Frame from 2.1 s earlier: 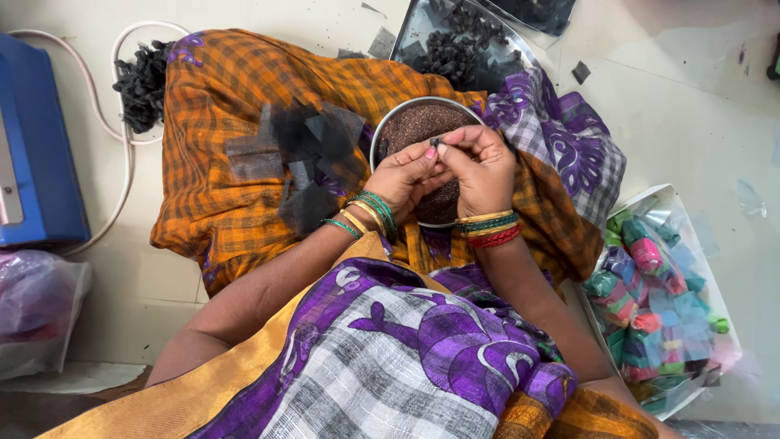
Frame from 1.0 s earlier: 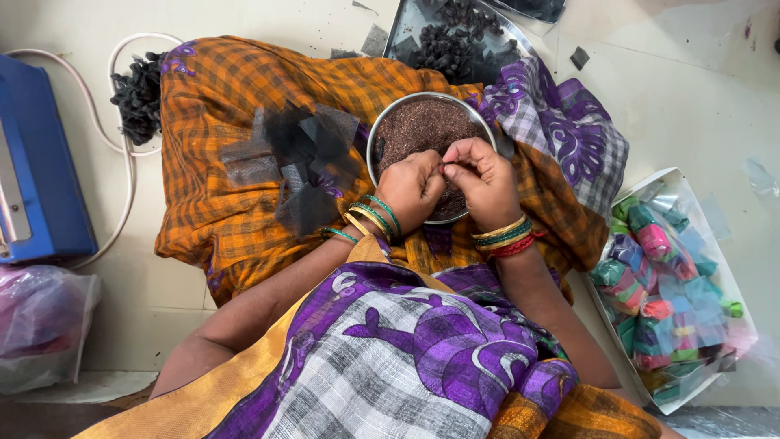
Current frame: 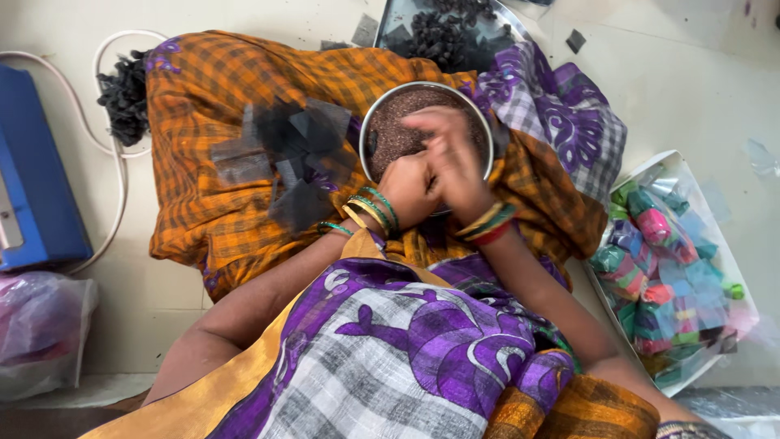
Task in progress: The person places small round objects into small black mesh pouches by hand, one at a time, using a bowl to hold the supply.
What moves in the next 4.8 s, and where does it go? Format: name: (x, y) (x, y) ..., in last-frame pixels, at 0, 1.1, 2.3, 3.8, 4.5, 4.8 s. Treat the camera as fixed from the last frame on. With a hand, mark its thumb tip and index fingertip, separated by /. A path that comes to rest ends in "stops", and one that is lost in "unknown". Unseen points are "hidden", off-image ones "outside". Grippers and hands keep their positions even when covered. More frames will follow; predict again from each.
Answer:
black mesh pouch: (431, 180) (437, 163) (439, 158) hidden hidden hidden
black mesh pouch: hidden hidden hidden hidden (325, 123) (344, 117)
left hand: (446, 178)/(440, 177) (439, 160)/(437, 176) (435, 161)/(428, 177) (460, 200)/(423, 207) (459, 237)/(444, 228) (457, 219)/(449, 213)
right hand: (441, 145)/(416, 130) (443, 156)/(443, 158) (466, 139)/(451, 156) (453, 105)/(454, 131) (339, 127)/(325, 89) (366, 105)/(367, 95)

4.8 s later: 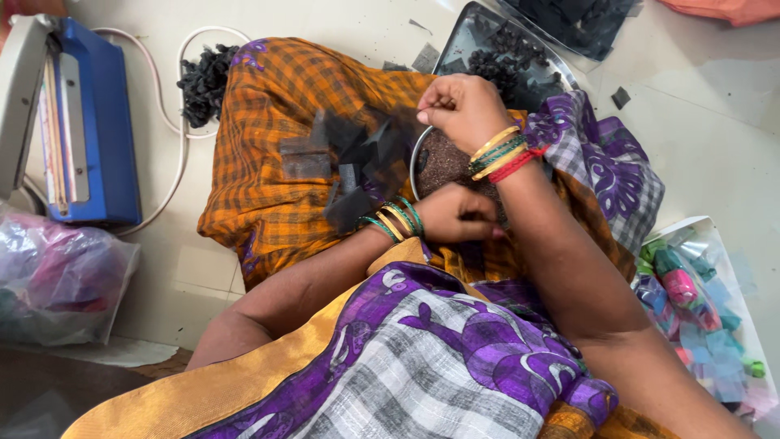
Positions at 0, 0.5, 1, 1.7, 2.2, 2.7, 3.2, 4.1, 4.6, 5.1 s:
black mesh pouch: (402, 126) (470, 134) (453, 141) (466, 161) (464, 158) (475, 166) (476, 173) (477, 173) (475, 169) (480, 160)
left hand: (496, 237)/(487, 231) (438, 126)/(455, 130) (449, 138)/(453, 137) (457, 158)/(469, 156) (454, 156)/(467, 155) (457, 162)/(467, 161) (470, 164)/(473, 167) (470, 172)/(475, 165) (466, 170)/(452, 133) (473, 169)/(481, 155)
right hand: (425, 117)/(427, 109) (487, 123)/(486, 118) (465, 206)/(477, 181) (478, 154)/(479, 152) (483, 153)/(478, 146) (480, 188)/(491, 140) (487, 172)/(488, 164) (486, 173)/(483, 163) (476, 176)/(476, 160) (493, 161)/(497, 156)

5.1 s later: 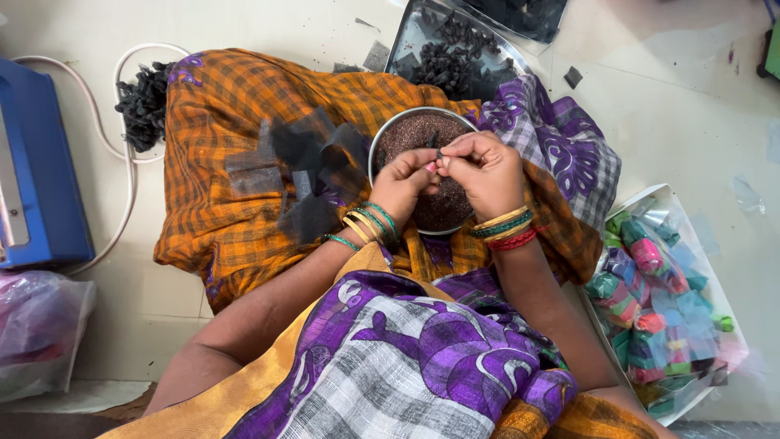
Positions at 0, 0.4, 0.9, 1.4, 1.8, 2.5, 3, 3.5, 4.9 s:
black mesh pouch: (438, 159) (433, 150) (430, 151) (437, 160) (438, 189) (443, 185) (442, 185) (445, 184) (439, 180)
left hand: (433, 168)/(440, 153) (428, 159)/(448, 141) (423, 158)/(441, 143) (433, 163)/(442, 171) (441, 195)/(439, 205) (436, 188)/(433, 192) (442, 184)/(435, 201) (442, 183)/(436, 196) (435, 180)/(435, 182)
right hand: (448, 158)/(451, 153) (445, 153)/(462, 142) (439, 158)/(445, 150) (454, 172)/(454, 154) (451, 193)/(442, 182) (454, 178)/(450, 174) (450, 184)/(449, 182) (451, 173)/(456, 191) (445, 163)/(437, 178)

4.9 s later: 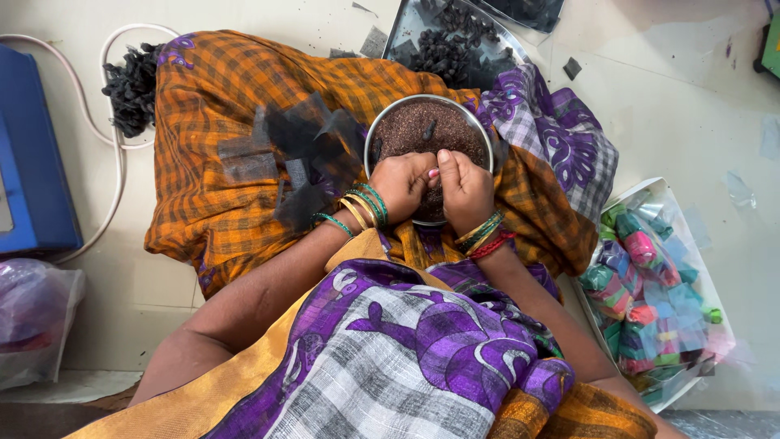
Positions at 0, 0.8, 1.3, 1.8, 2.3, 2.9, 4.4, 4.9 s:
black mesh pouch: (436, 171) (447, 143) hidden hidden hidden hidden hidden hidden
black mesh pouch: hidden hidden (326, 123) (434, 135) (430, 141) (426, 142) (428, 149) (431, 150)
left hand: (433, 171)/(432, 173) (448, 170)/(423, 187) (456, 212)/(467, 189) (393, 122)/(415, 120) (420, 137)/(413, 145) (419, 138)/(412, 147) (415, 151)/(422, 149) (428, 168)/(429, 145)
right hand: (443, 154)/(435, 169) (453, 131)/(454, 127) (356, 146)/(344, 123) (452, 140)/(449, 130) (482, 149)/(485, 134) (440, 195)/(451, 179) (436, 165)/(434, 135) (444, 156)/(442, 150)

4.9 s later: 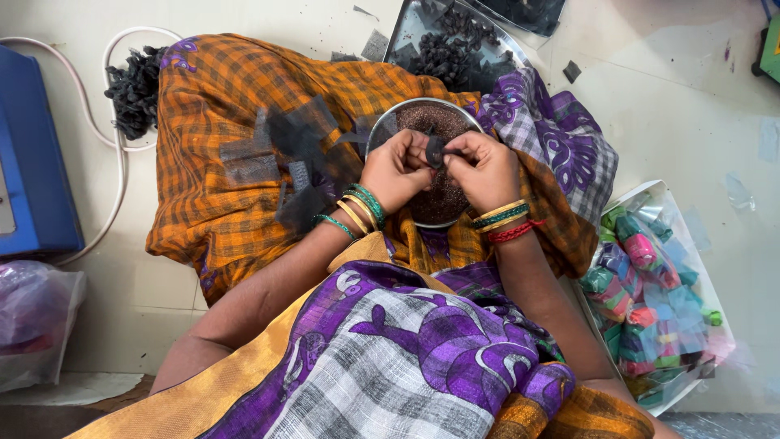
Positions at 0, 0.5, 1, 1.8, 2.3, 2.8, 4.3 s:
black mesh pouch: (435, 151) (442, 160) (428, 152) (439, 144) (427, 142) (440, 183) (446, 180)
left hand: (432, 169)/(433, 146) (431, 164)/(429, 156) (422, 158)/(413, 134) (430, 151)/(450, 135) (419, 145)/(436, 146) (447, 187)/(446, 199) (450, 179)/(448, 188)
right hand: (448, 157)/(446, 151) (444, 162)/(442, 150) (431, 157)/(430, 145) (451, 149)/(456, 140) (436, 163)/(431, 154) (455, 189)/(447, 181) (451, 175)/(455, 175)

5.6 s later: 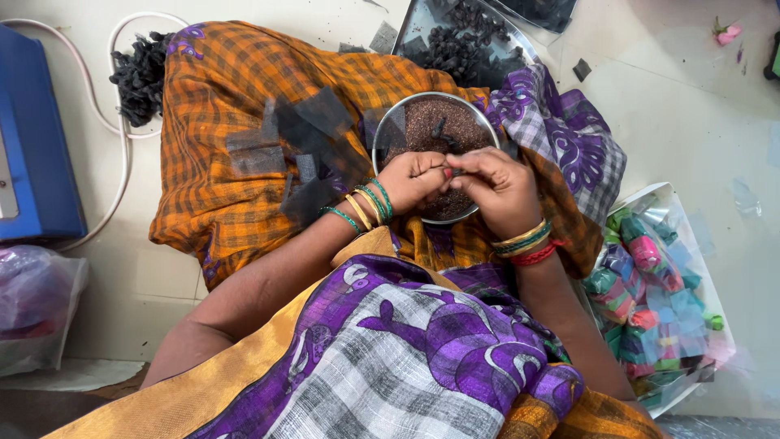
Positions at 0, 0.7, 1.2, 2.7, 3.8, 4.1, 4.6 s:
black mesh pouch: (388, 127) (388, 127) (388, 127) (435, 142) (425, 143) (429, 141) (440, 141)
left hand: (448, 173)/(443, 189) (446, 179)/(444, 178) (471, 211)/(446, 200) (423, 132)/(425, 127) (415, 136)/(426, 135) (410, 139)/(420, 136) (436, 150)/(431, 155)
right hand: (456, 177)/(450, 158) (456, 161)/(448, 179) (474, 111)/(483, 144) (462, 163)/(469, 155) (448, 133)/(433, 112) (436, 176)/(442, 114) (447, 148)/(450, 144)

